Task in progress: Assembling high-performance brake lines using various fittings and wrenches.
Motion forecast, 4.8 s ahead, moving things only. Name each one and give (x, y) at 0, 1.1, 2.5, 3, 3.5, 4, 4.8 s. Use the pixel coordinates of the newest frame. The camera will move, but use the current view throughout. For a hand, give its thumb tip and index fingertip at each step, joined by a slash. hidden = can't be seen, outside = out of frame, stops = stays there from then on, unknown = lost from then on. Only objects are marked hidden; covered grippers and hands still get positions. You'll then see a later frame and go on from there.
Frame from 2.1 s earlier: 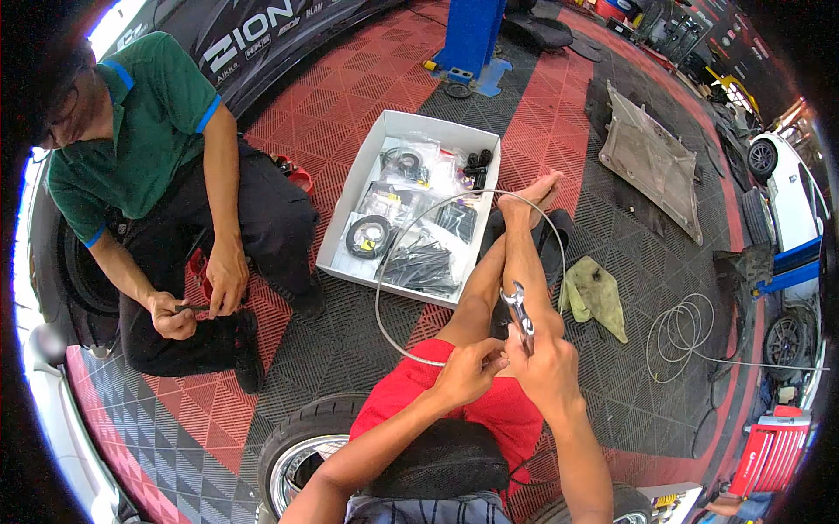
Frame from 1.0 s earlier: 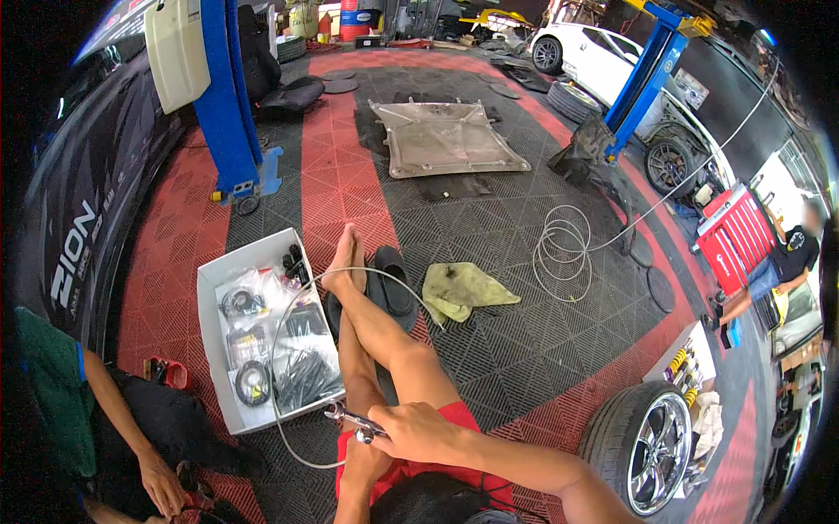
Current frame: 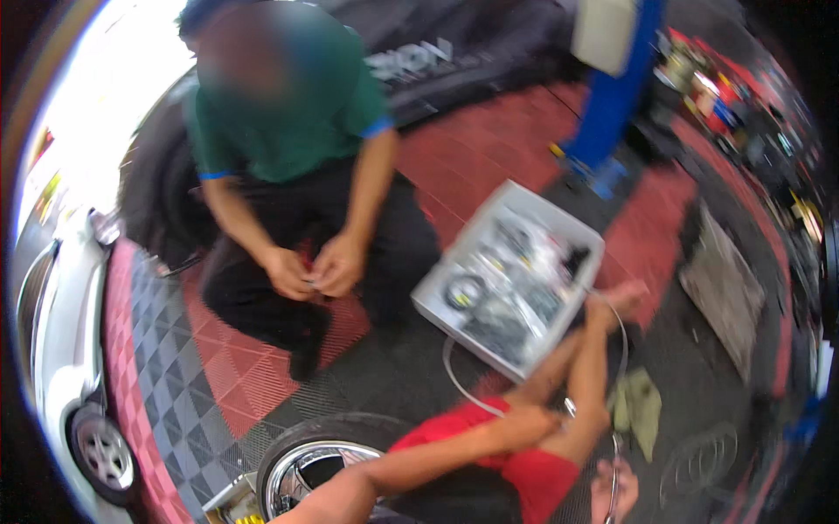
chrome ratcheting combination wrench: (566, 414) (529, 444) (540, 422) (528, 409) (519, 396) (522, 433) (524, 462)
chrome ratcheting combination wrench: (615, 478) (604, 460) (582, 421) (579, 440) (562, 480) (584, 472) (550, 424)
braided steel brake line with fittings: (511, 299) (558, 306) (558, 308) (563, 310) (562, 313) (558, 310) (565, 319)
left hand: (553, 429)/(558, 420) (537, 452)/(541, 441) (538, 442)/(539, 429) (539, 435)/(540, 420) (542, 428)/(540, 414) (539, 449)/(543, 434) (537, 480)/(545, 462)
right hand: (624, 471)/(613, 455) (598, 444)/(579, 451) (574, 410)/(561, 429) (565, 432)/(568, 433) (554, 471)/(563, 451) (576, 452)/(576, 449) (552, 385)/(545, 412)

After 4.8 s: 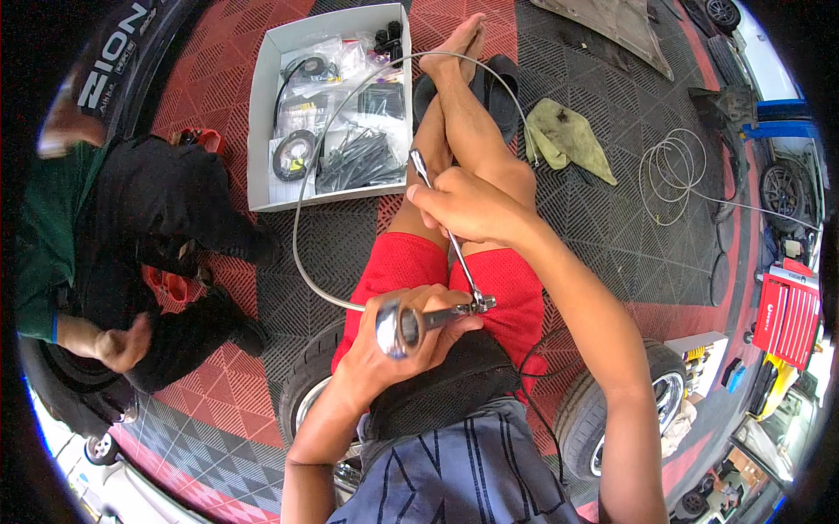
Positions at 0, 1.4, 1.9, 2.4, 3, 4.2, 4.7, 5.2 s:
chrome ratcheting combination wrench: (439, 317) (334, 264) (328, 256) (322, 247) (368, 272) (430, 319) (418, 311) (340, 236)
chrome ratcheting combination wrench: (450, 233) (492, 341) (468, 328) (473, 320) (494, 335) (437, 215) (451, 229) (525, 244)
left hand: (478, 324)/(464, 301) (438, 272)/(412, 249) (421, 259)/(400, 240) (413, 255)/(397, 239) (435, 270)/(418, 246) (471, 329)/(454, 299) (454, 325)/(448, 305) (437, 275)/(422, 260)
right hand: (409, 188)/(434, 221) (474, 410)/(488, 359) (445, 376)/(449, 331) (458, 372)/(458, 327) (450, 361)/(466, 301) (402, 183)/(450, 212) (414, 175)/(443, 227) (473, 261)/(458, 237)

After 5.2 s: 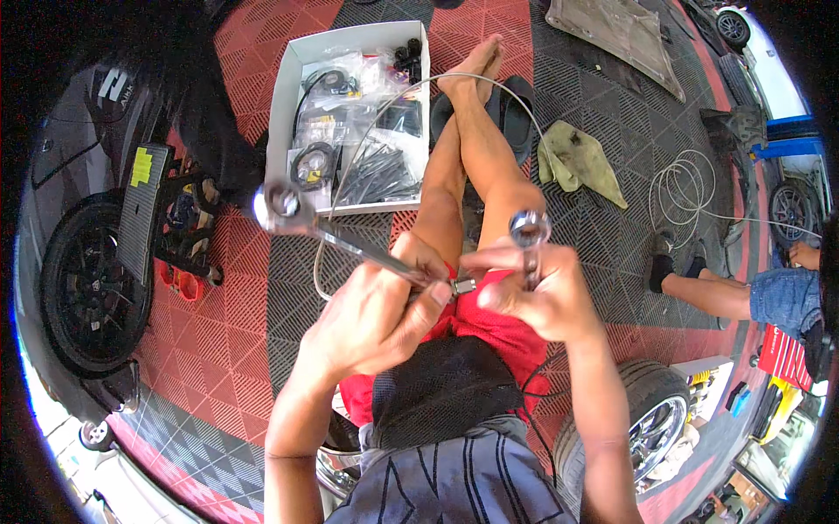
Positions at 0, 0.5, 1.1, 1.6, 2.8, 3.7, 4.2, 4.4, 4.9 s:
chrome ratcheting combination wrench: (357, 249) (406, 171) (360, 175) (390, 159) (408, 157) (440, 158) (435, 171) (449, 178) (460, 199)
chrome ratcheting combination wrench: (531, 265) (508, 256) (507, 229) (546, 311) (483, 331) (519, 203) (463, 167) (450, 192) (435, 208)
braided steel brake line with fittings: (371, 123) (374, 135) (382, 138) (364, 164) (427, 129) (360, 153) (371, 136) (376, 130) (389, 125)
left hand: (446, 291)/(433, 276) (452, 250)/(424, 256) (439, 236)/(420, 243) (439, 225)/(416, 211) (436, 200)/(414, 190) (459, 256)/(430, 232) (455, 270)/(419, 255) (462, 281)/(435, 260) (468, 296)/(441, 270)
right hand: (482, 279)/(468, 256) (460, 268)/(456, 252) (479, 244)/(467, 237) (550, 320)/(559, 297) (484, 382)/(494, 347) (488, 150)/(471, 137) (446, 102)/(447, 119) (430, 124)/(439, 138) (404, 189)/(419, 205)

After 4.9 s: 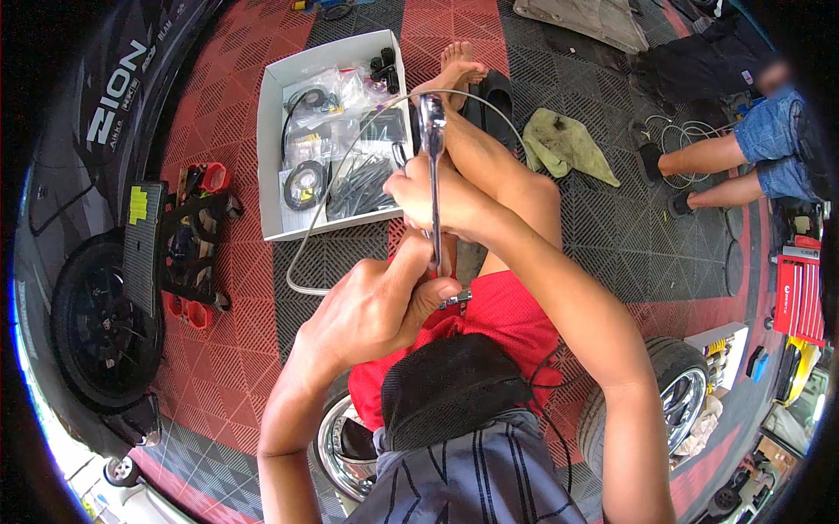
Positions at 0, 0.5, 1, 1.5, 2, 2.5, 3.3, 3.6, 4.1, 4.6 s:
chrome ratcheting combination wrench: (434, 196) (319, 139) (285, 76) (289, 77) (266, 84) (281, 92) (426, 112) (440, 136) (429, 147) (450, 163)
chrome ratcheting combination wrench: (419, 210) (562, 143) (472, 310) (484, 308) (478, 299) (488, 290) (525, 163) (489, 116) (458, 120) (453, 164)
braided steel brake line with fittings: (357, 136) (378, 101) (365, 105) (362, 105) (357, 106) (342, 99) (304, 145) (304, 142) (323, 137) (338, 124)
left hand: (453, 289)/(426, 267) (380, 211)/(364, 212) (354, 119)/(355, 133) (359, 116)/(357, 135) (345, 120)/(342, 133) (380, 150)/(351, 157) (459, 212)/(432, 197) (465, 232)/(438, 217) (459, 242)/(432, 224) (471, 262)/(450, 238)
right hand: (386, 195)/(404, 208) (600, 108)/(562, 103) (463, 419)/(465, 380) (457, 408)/(470, 382) (456, 389)/(463, 359) (504, 393)/(498, 305) (489, 90)/(475, 82) (448, 70)/(447, 82) (436, 73)/(432, 102) (412, 123)/(415, 146)

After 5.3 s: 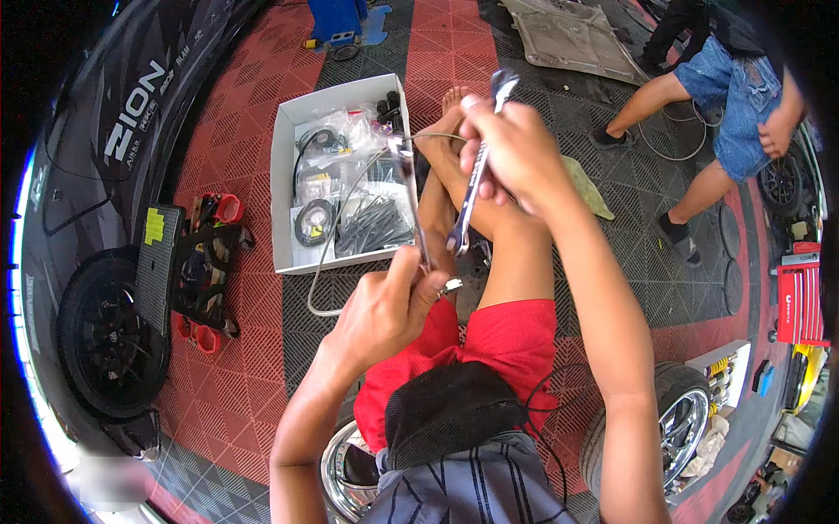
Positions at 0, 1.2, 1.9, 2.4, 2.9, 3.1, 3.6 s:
chrome ratcheting combination wrench: (416, 216) (315, 142) (337, 141) (356, 147) (389, 156) (393, 155) (426, 169)
chrome ratcheting combination wrench: (477, 170) (488, 311) (487, 325) (494, 339) (515, 331) (510, 310) (499, 200)
braided steel brake line with fittings: (363, 170) (372, 166) (322, 194) (316, 198) (303, 202) (312, 198) (316, 192)
left hand: (441, 279)/(424, 268) (379, 190)/(383, 201) (405, 215)/(383, 220) (417, 227)/(392, 229) (432, 240)/(409, 225) (437, 245)/(414, 232) (447, 257)/(428, 237)
right hand: (466, 103)/(465, 142) (483, 387)/(480, 338) (469, 383)/(463, 324) (478, 369)/(480, 317) (478, 274)/(480, 271) (481, 233)/(469, 244) (445, 141)/(428, 155)

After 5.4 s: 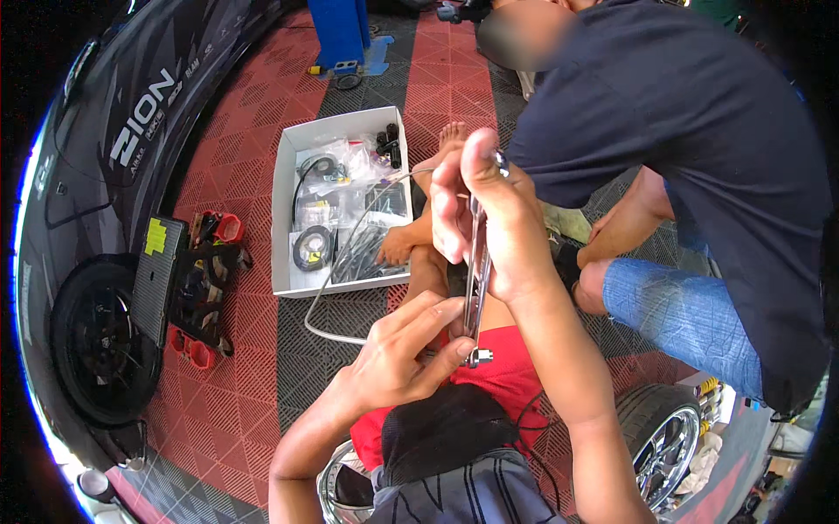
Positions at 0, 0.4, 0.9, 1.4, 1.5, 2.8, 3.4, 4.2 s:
chrome ratcheting combination wrench: (472, 269) (452, 274) (452, 276) (443, 278) (444, 273) (382, 258) (361, 242) (382, 223)
chrome ratcheting combination wrench: (486, 262) (472, 268) (469, 277) (457, 278) (457, 273) (415, 292) (426, 283) (434, 299)
braided steel brake line with fittings: (371, 203) (384, 215) (378, 218) (375, 223) (369, 223) (362, 232) (353, 231) (348, 231)
left hand: (468, 344)/(464, 301) (458, 351)/(460, 312) (459, 350)/(457, 314) (446, 341)/(445, 311) (443, 339)/(439, 314) (383, 289)/(392, 302) (360, 259)/(376, 273) (382, 250)/(382, 269)
right hand: (478, 134)/(437, 180) (459, 137)/(427, 153) (446, 141)/(434, 165) (446, 164)/(436, 191) (444, 167)/(434, 193) (413, 228)/(403, 247) (434, 248)/(428, 271) (420, 300)/(431, 290)

